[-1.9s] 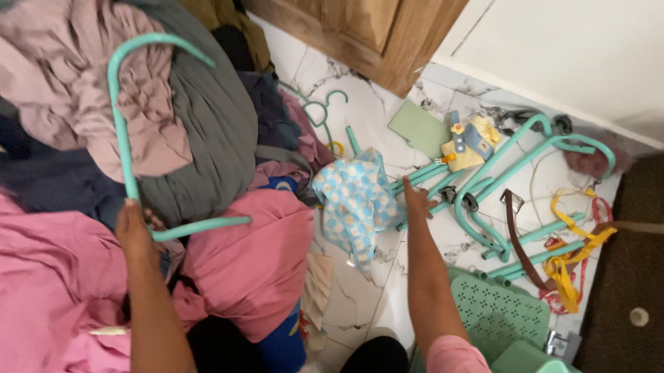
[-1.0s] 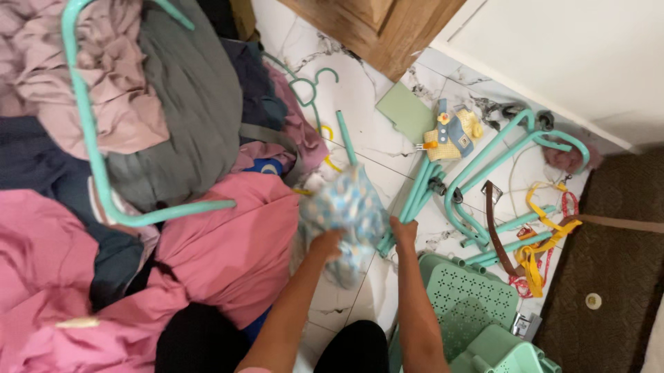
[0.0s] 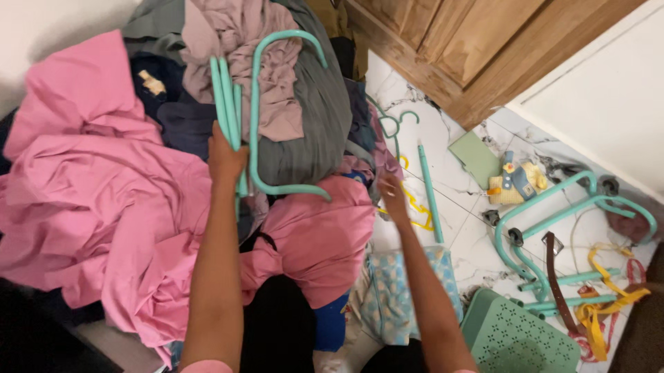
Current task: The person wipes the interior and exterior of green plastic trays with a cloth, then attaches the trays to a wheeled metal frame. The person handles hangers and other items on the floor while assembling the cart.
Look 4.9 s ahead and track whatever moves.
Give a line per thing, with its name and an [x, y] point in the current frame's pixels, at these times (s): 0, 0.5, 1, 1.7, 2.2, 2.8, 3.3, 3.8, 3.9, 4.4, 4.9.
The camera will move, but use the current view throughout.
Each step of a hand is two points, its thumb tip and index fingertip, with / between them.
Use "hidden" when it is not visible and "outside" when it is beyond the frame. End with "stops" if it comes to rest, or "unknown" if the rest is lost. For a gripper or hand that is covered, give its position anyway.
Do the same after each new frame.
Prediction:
bundle of straight teal tubes: [228, 122] [241, 166] stops
straight teal tube: [431, 194] [439, 200] [515, 206] [452, 227] [387, 167] [189, 178] [208, 169] stops
teal wheeled cart frame: [555, 212] [555, 212] [555, 212] [586, 260] [591, 265] [252, 77] [283, 132] [310, 153] stops
yellow and blue fabric pouch: [517, 181] [517, 181] [517, 181] [517, 181] [517, 181] [517, 181] [517, 181] [517, 181] [517, 181] [517, 181] [490, 223]
brown belt: [586, 326] [586, 326] [586, 326] [586, 326] [586, 326] [586, 326] [586, 326] [586, 326] [586, 326] [586, 326] outside
yellow lanyard strap: [600, 311] [600, 311] [600, 311] [600, 311] [600, 311] [600, 311] [600, 311] [600, 311] [600, 311] outside outside
left hand: [245, 148]/[214, 122] [383, 173]/[380, 149] [482, 244]/[483, 237] [440, 260]/[441, 251] [384, 214]/[384, 202] [181, 192]/[199, 195] [134, 213]/[136, 201] [496, 294]/[503, 268] [524, 327]/[537, 300] [506, 293]/[524, 266] [520, 261]/[525, 232]
right hand: [379, 185]/[381, 175] [427, 241]/[434, 234] [501, 263]/[540, 266] [528, 299]/[539, 299] [624, 320]/[629, 316] [241, 164]/[240, 176] [257, 221]/[261, 220] [539, 316]/[538, 309] [578, 355]/[583, 355] outside [596, 338]/[626, 369]

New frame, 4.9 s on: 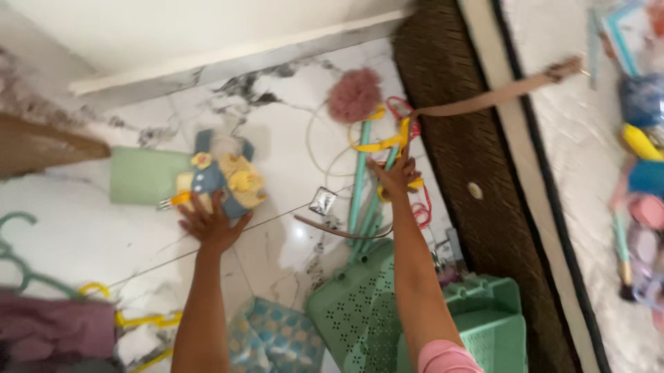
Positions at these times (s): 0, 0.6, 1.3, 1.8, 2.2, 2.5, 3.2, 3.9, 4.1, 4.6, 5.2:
yellow and blue fabric pouch: [222, 178] [240, 187] [279, 358] hidden outside hidden hidden hidden hidden hidden hidden
brown belt: [415, 116] [360, 157] outside outside outside outside outside hidden hidden hidden hidden
yellow lanyard strap: [396, 145] [290, 168] outside hidden outside outside outside hidden hidden hidden hidden
pair of straight teal tubes: [368, 186] [285, 202] outside hidden outside outside outside outside outside outside hidden
straight teal tube: hidden [363, 120] [363, 120] [363, 120] [363, 120] [363, 120] [363, 120] [363, 120] [363, 120] [363, 120] [374, 173]
left hand: [254, 217]/[220, 190] [259, 220]/[233, 198] outside/[341, 356] outside outside outside outside outside outside outside [168, 286]/[139, 275]
right hand: [369, 164]/[407, 148] [294, 210]/[305, 180] outside unknown

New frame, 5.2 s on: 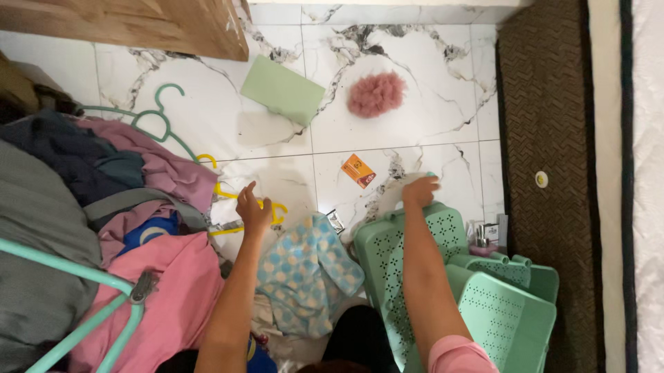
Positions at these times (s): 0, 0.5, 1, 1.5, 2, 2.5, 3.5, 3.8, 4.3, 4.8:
blue polka-dot cloth: [306, 275] [306, 275] [306, 275] [306, 275] [306, 275] [306, 275] [306, 275] [306, 275] [230, 240] [120, 267]
straight teal tube: [415, 192] [378, 167] [262, 158] [233, 177] [268, 171] outside [277, 168] [290, 195] [157, 201] [89, 288]
fluffy pink pom-pom: [376, 94] [376, 94] [365, 92] [305, 66] [361, 120] [155, 150] outside stops
light green notebook: [282, 90] [282, 90] [282, 90] [256, 64] [316, 136] outside hidden hidden outside outside
yellow plastic hanger: [239, 205] [239, 205] [239, 205] [239, 205] [225, 185] outside outside stops
small orange card: [358, 171] [358, 171] [358, 171] [358, 171] [358, 171] [358, 171] [340, 151] [332, 160] [308, 196] [286, 230]
left hand: [268, 200]/[254, 183] [283, 187]/[275, 170] [252, 191]/[250, 193] [216, 215]/[204, 205] [219, 217]/[216, 205] outside [264, 223]/[255, 210] [279, 235]/[269, 225] [153, 287]/[146, 278] outside
right hand: [414, 187]/[437, 182] [385, 124]/[383, 125] [326, 95]/[336, 69] [273, 88]/[272, 67] [325, 139]/[323, 135] [14, 212]/outside [342, 169]/[357, 148] [331, 178]/[343, 159] [252, 244]/[258, 213] [112, 318]/[123, 265]

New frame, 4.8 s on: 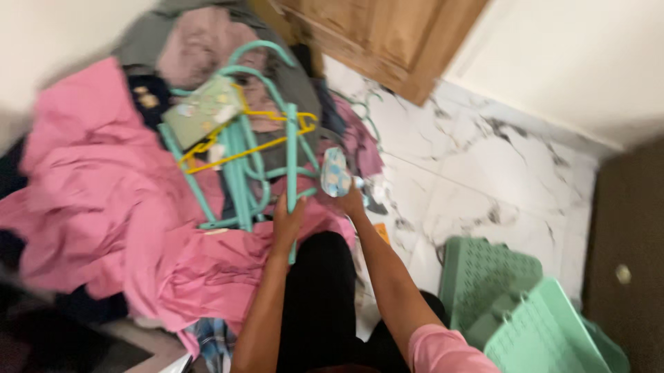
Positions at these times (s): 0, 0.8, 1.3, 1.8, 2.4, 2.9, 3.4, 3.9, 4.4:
blue polka-dot cloth: [335, 172] [483, 212] [541, 365] [502, 307] [612, 255] [547, 109] [515, 144] [481, 196] [474, 194]
straight teal tube: [292, 178] [217, 170] [217, 170] hidden hidden hidden hidden hidden hidden
green perforated plastic tray: [539, 337] [539, 337] [539, 337] outside [485, 257] [487, 192] [444, 175] [496, 171] [482, 152]
left hand: [304, 196]/[299, 187] [379, 227]/[356, 191] [552, 371]/[540, 335] [504, 312]/[509, 305] [586, 255]/[599, 230] [533, 106]/[538, 88] [544, 132]/[573, 108] [582, 141]/[581, 114] [519, 104]/[521, 86]
right hand: [328, 189]/[348, 169] [472, 248]/[457, 231] outside outside outside [641, 130]/[650, 131] [518, 153]/[531, 148] [517, 161]/[520, 156] [464, 175]/[471, 162]

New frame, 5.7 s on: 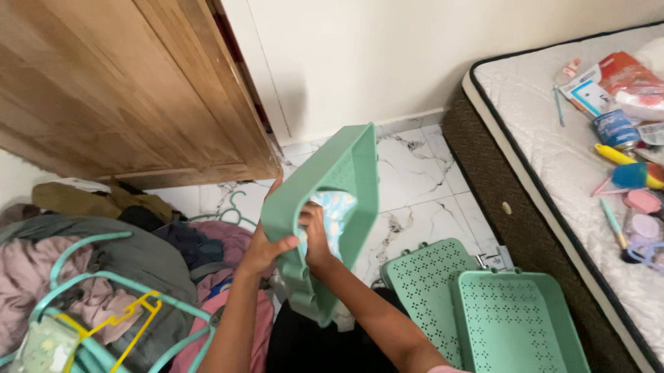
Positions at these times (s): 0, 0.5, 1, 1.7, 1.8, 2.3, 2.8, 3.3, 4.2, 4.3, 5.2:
blue polka-dot cloth: [332, 218] [326, 238] [377, 203] [381, 242] [374, 247] [381, 270] [375, 294] [362, 315] [376, 254] [362, 273] [390, 313]
green perforated plastic tray: [324, 218] [330, 247] [331, 223] [376, 248] [375, 257] [376, 290] [381, 309] [372, 298] [356, 279] [360, 256] [365, 218]
left hand: [295, 236]/[279, 184] [295, 229]/[276, 207] [278, 276]/[241, 237] [315, 257]/[292, 205] [314, 266]/[293, 213] [318, 295]/[305, 239] [309, 315]/[305, 252] [307, 307]/[303, 245] [320, 295]/[298, 246] [318, 287]/[295, 242] [329, 236]/[289, 209]
right hand: [285, 231]/[293, 214] [300, 210]/[307, 195] [407, 139]/[429, 125] [329, 239]/[337, 231] [326, 251]/[328, 240] [322, 267]/[318, 255] [322, 232]/[321, 222] [319, 243]/[318, 231] [381, 215]/[392, 203] [361, 245]/[372, 233] [345, 285]/[346, 268]

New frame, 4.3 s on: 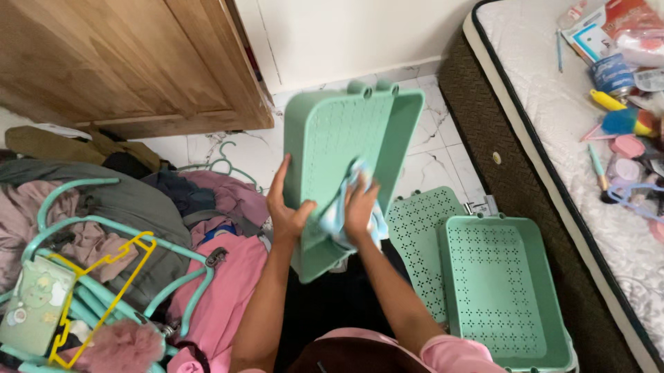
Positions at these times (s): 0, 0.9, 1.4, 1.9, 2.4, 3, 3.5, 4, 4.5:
blue polka-dot cloth: [351, 209] [376, 235] [452, 237] [471, 124] [405, 141] [379, 203] [378, 183] [375, 192] [351, 142]
green perforated plastic tray: [348, 176] [353, 139] [350, 142] [346, 145] [358, 141] [304, 141] [300, 124] [289, 97] [322, 158]
left hand: [308, 205]/[286, 161] [319, 150]/[280, 123] [260, 127]/[282, 117] [303, 144]/[295, 160] [277, 156]/[283, 172] [223, 169]/[244, 155] [259, 152]/[276, 140] [312, 132]/[324, 130] [265, 148]/[285, 137]
right hand: [350, 184]/[361, 170] [333, 210]/[335, 197] [441, 187]/[430, 179] [405, 139]/[422, 114] [375, 144]/[379, 124] [397, 146]/[392, 138] [386, 173]/[382, 166] [331, 192]/[346, 170] [310, 160]/[316, 124]

